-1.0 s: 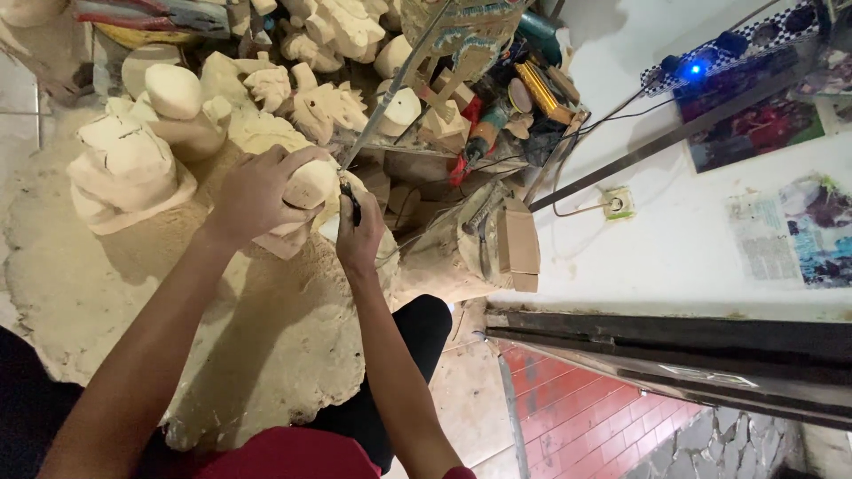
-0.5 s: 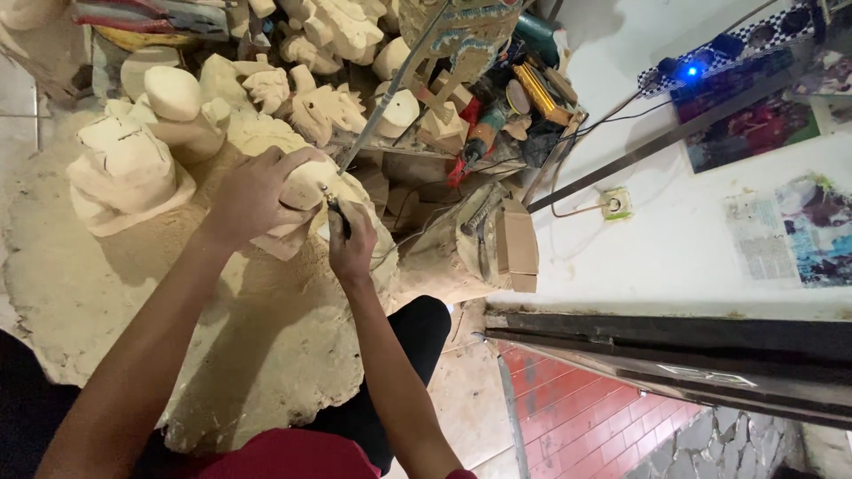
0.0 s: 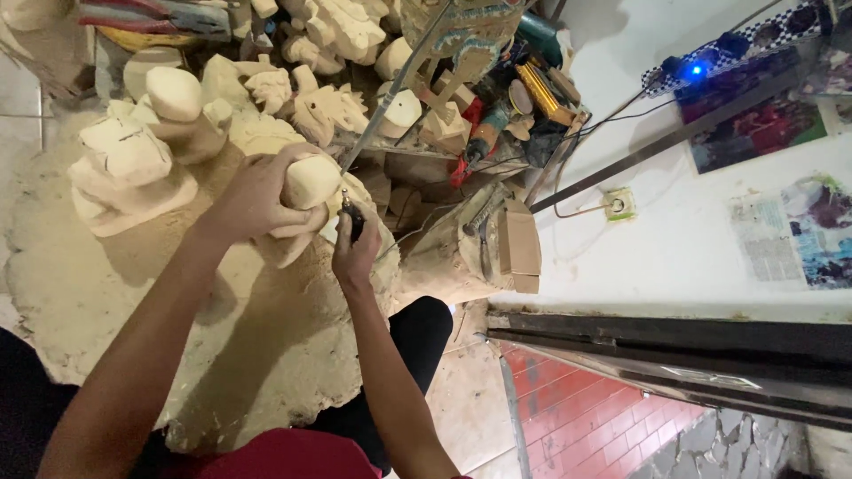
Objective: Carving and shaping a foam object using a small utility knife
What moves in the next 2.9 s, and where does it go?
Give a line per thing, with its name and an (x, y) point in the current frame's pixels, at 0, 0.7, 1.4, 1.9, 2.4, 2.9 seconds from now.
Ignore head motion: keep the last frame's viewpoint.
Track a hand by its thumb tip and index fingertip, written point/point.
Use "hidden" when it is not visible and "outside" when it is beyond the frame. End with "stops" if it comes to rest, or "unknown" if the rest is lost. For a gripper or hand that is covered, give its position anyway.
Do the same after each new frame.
right hand: (348, 213)/(355, 204) (344, 212)/(353, 204) (342, 210)/(354, 202) (339, 212)/(350, 202) (334, 214)/(345, 208) (333, 217)/(339, 211)

